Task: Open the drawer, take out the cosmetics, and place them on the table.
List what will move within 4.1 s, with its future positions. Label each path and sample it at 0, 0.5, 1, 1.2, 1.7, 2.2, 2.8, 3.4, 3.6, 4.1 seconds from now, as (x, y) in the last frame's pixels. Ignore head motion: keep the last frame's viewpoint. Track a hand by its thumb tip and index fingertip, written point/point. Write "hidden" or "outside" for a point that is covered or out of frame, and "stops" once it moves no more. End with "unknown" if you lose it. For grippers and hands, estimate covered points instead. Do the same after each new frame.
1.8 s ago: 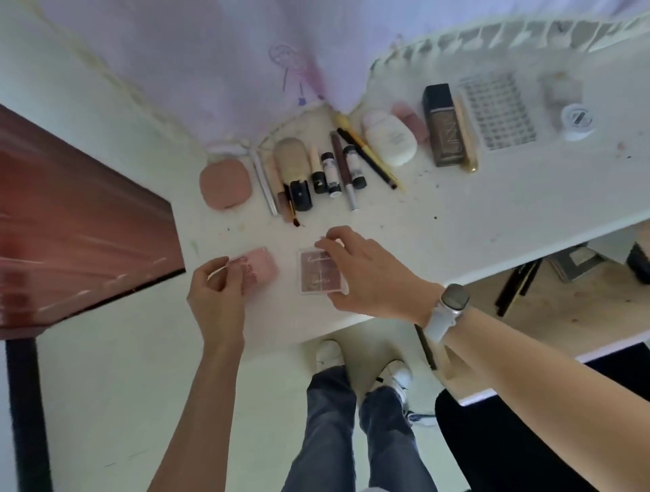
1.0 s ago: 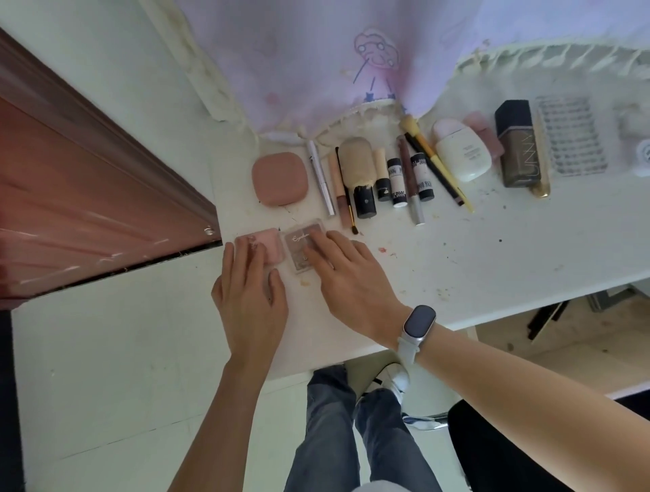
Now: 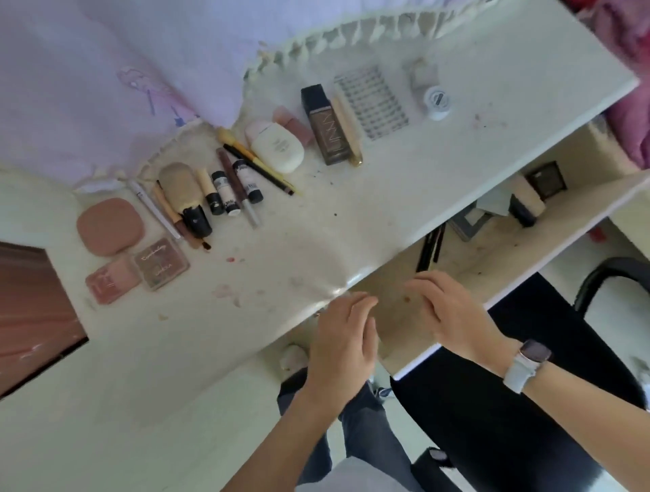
silver square compact: (495, 200) (495, 200) (480, 199) (482, 208) (499, 235) (288, 283) (164, 326) (160, 330) stops
bunch of thin black makeup brushes: (428, 250) (436, 231) (437, 239) (439, 243) (427, 267) (190, 322) (93, 400) (207, 328) (275, 276) (338, 214)
black makeup pencil: (439, 243) (439, 243) (441, 250) (442, 252) (445, 261) (210, 297) (85, 343) (289, 241) (344, 222) hidden
left hand: (366, 319)/(368, 300) (442, 260)/(424, 247) (413, 248)/(414, 241) (411, 256)/(419, 247) (420, 278)/(416, 280) (204, 333)/(218, 333) (106, 380)/(124, 375) (226, 318)/(235, 303) (282, 278)/(288, 259) (342, 214)/(343, 201)
right hand: (419, 302)/(405, 288) (492, 232)/(489, 215) (490, 223)/(496, 195) (494, 217)/(494, 205) (503, 241)/(508, 240) (293, 280)/(302, 259) (160, 314)/(183, 295) (281, 226)/(276, 226) (334, 216)/(330, 207) (378, 202)/(367, 191)

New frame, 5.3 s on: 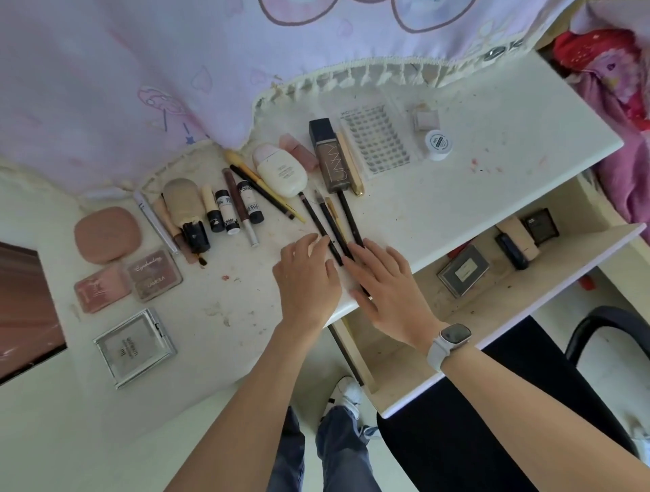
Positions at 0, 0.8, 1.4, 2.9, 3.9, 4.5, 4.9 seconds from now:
dark grey palette with a label: (463, 270) (463, 270) (473, 261) (461, 295) (207, 299) (207, 298) (211, 305)
beige cosmetic tube: (519, 236) (519, 236) (513, 223) (523, 240) (249, 288) (251, 280) (251, 280)
navy rectangular lipstick: (511, 251) (511, 251) (503, 242) (517, 268) (268, 280) (276, 272) (277, 271)
left hand: (322, 257)/(323, 230) (461, 306)/(466, 292) (479, 274)/(459, 235) (460, 298)/(450, 289) (201, 299)/(182, 273) (270, 331)/(257, 288) (280, 319)/(265, 280)
right hand: (353, 288)/(346, 259) (519, 290)/(510, 272) (516, 250)/(529, 226) (501, 265)/(518, 257) (252, 285)/(259, 287) (273, 270)/(273, 240) (314, 276)/(303, 249)

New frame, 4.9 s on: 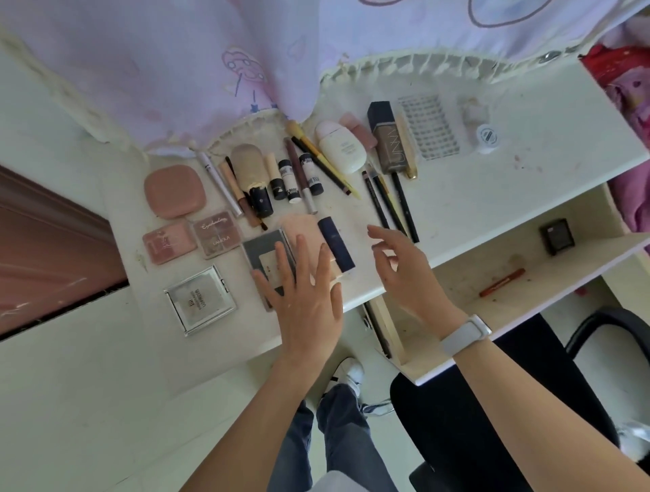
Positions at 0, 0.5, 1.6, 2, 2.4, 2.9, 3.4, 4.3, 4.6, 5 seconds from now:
red lip pencil: (502, 282) (502, 282) (521, 271) (480, 250) (361, 216) (356, 212) (360, 227) stops
black square compact: (557, 236) (557, 236) (541, 233) (538, 262) (441, 240) (426, 199) stops
yellow-handled makeup brush: (386, 298) (386, 298) (386, 298) (386, 298) (386, 298) (386, 298) (386, 298) (368, 278) (370, 284) (383, 318)
left hand: (333, 287)/(322, 250) (506, 306)/(507, 292) (515, 276)/(513, 279) (480, 260)/(492, 254) (368, 239)/(372, 220) (392, 248)/(375, 218) (427, 335)/(432, 317) (387, 328)/(373, 325) (398, 329)/(382, 321) (383, 342)/(385, 341)
right hand: (374, 249)/(364, 223) (551, 290)/(538, 277) (531, 244)/(550, 231) (531, 263)/(548, 240) (440, 262)/(440, 217) (445, 218)/(424, 189) (489, 336)/(488, 317) (466, 359)/(471, 322) (469, 358)/(472, 329) (466, 362)/(467, 333)

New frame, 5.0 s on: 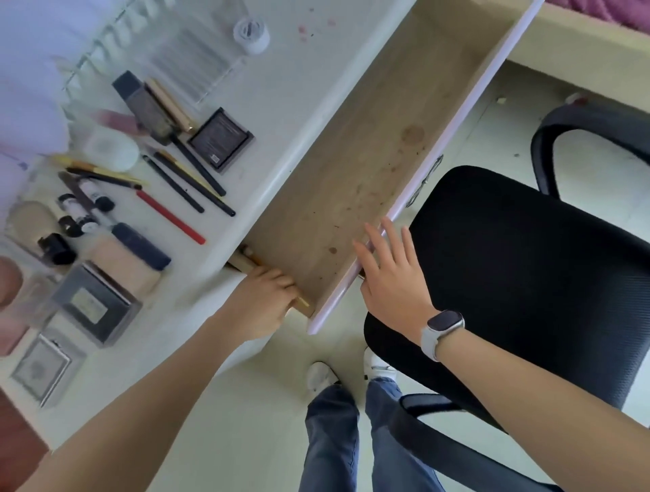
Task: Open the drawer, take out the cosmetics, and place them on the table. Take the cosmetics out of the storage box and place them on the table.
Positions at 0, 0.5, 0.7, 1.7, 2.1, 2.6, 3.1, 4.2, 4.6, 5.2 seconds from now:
yellow-handled makeup brush: (276, 281) (257, 280) (206, 265) (145, 226) (158, 227) stops
wooden drawer with a lilac front: (381, 157) (381, 157) (381, 157) (381, 157) (381, 157) (376, 154) (365, 139) (344, 118) (341, 114) (217, 261)
left hand: (285, 305)/(291, 301) (245, 261)/(251, 252) (158, 254)/(157, 242) (199, 320)/(184, 292) (258, 308)/(250, 285) (354, 276)/(346, 262) (338, 286)/(333, 277) (275, 218)/(260, 186) (278, 221)/(261, 189) outside
right hand: (377, 278)/(363, 247) (308, 282)/(294, 245) (241, 277)/(228, 267) (177, 248)/(168, 233) (302, 242)/(283, 228) (428, 195)/(424, 186) (405, 183)/(426, 93) (338, 132)/(381, 47) (344, 127)/(377, 74) outside/(45, 484)

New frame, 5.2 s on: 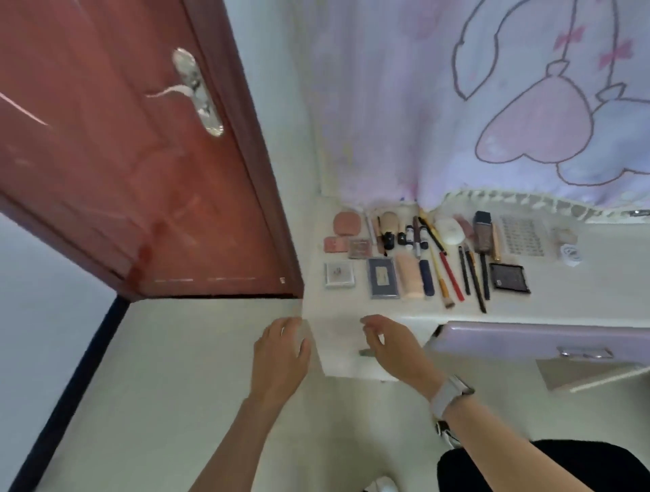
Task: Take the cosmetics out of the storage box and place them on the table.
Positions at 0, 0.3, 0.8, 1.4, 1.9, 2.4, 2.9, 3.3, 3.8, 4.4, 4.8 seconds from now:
left hand: (299, 339)/(292, 319) outside/(40, 475) unknown
right hand: (361, 330)/(353, 322) (147, 447)/(142, 437) unknown

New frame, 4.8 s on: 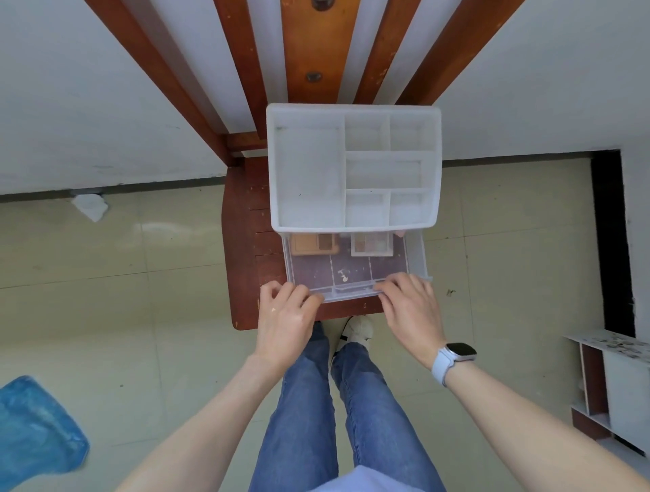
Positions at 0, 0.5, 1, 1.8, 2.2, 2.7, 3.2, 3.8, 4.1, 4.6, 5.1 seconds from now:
clear plastic organizer drawer: (355, 266) (351, 273) (351, 273) (351, 273) (337, 271) stops
white translucent eyeshadow palette: (372, 243) (372, 243) (364, 251) (360, 286) (322, 283) (291, 262) (276, 288) (272, 305) hidden hidden hidden
peach eyeshadow palette: (314, 243) (314, 243) (314, 243) (314, 243) (314, 243) (314, 243) (308, 277) (301, 303) (279, 304) (267, 305) (269, 291)
slim pink lip tube: (399, 233) (399, 233) (399, 233) (399, 233) (399, 233) (399, 233) (399, 233) (399, 233) (347, 276) (311, 270) (275, 299)
left hand: (300, 301)/(313, 298) (296, 319)/(309, 315) (300, 318)/(308, 314) (301, 320)/(308, 314) (299, 275)/(302, 269) (273, 253)/(276, 251) (259, 283)/(265, 277) (261, 287)/(278, 286) (271, 287)/(274, 284) (256, 288)/(251, 276) (277, 273)/(272, 274)
right hand: (385, 296)/(379, 289) (375, 303)/(372, 284) (354, 275)/(375, 241) (378, 285)/(372, 270) (351, 273)/(347, 270) (348, 242)/(341, 242) (314, 278)/(327, 268) (320, 288)/(313, 281) (332, 287)/(328, 273) (315, 275)/(316, 277) (284, 296)/(285, 281)

